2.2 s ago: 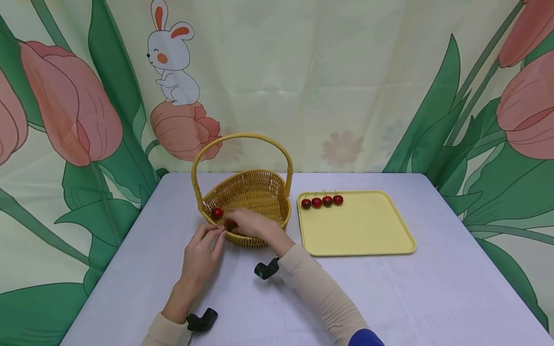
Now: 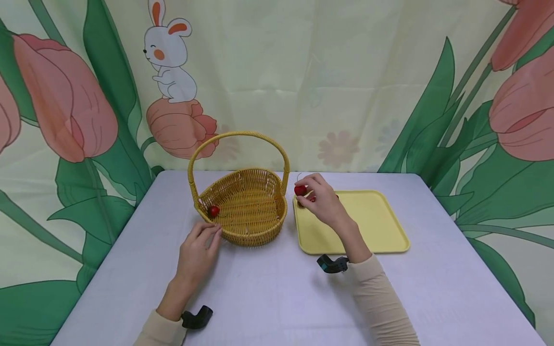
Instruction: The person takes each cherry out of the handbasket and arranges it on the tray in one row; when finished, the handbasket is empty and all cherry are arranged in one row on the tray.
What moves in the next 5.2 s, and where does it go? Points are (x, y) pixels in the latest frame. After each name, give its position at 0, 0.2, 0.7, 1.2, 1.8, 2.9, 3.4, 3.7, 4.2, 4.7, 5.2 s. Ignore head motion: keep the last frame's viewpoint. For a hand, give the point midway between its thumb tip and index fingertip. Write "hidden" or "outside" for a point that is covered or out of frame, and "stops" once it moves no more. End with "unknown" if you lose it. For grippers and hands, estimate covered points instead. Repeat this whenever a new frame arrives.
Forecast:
red cherry: (300, 190) (311, 186) (333, 184) (344, 191) (345, 195) stops
right hand: (299, 193) (312, 189) (335, 185) (346, 190) (348, 195) (349, 189) (344, 181) (338, 180) (317, 180) (281, 184) (251, 191)

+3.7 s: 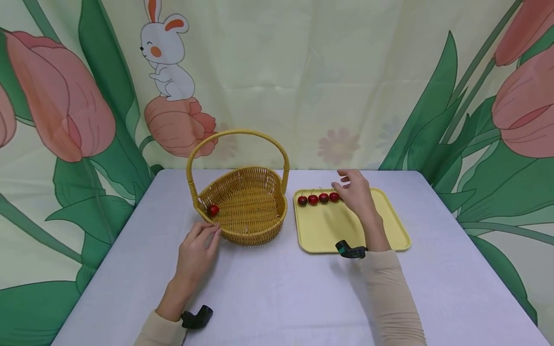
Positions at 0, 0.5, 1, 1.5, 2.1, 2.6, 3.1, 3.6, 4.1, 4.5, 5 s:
red cherry: (213, 210) (213, 210) (213, 210) (213, 210) (213, 210) (213, 210) (212, 212) (214, 215) (216, 215) (222, 211) (233, 204)
right hand: (339, 178) (317, 178) (281, 183) (251, 190) (232, 199) (219, 204) (213, 213) (212, 221) (214, 218) (220, 215) (233, 206)

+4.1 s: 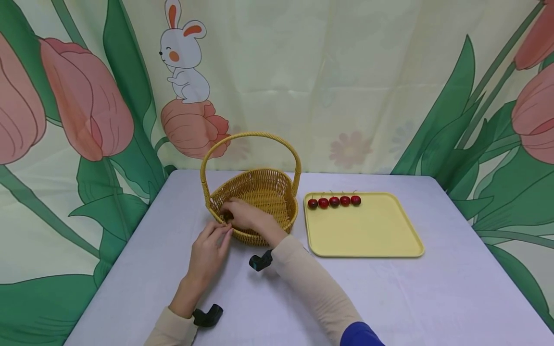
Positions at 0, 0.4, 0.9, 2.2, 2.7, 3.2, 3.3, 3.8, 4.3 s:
red cherry: (228, 215) (234, 212) (245, 205) (305, 193) (330, 185) (358, 186) (360, 188) (369, 195) (369, 200)
right hand: (225, 218) (231, 216) (244, 208) (305, 194) (331, 186) (358, 185) (361, 187) (371, 195) (371, 199)

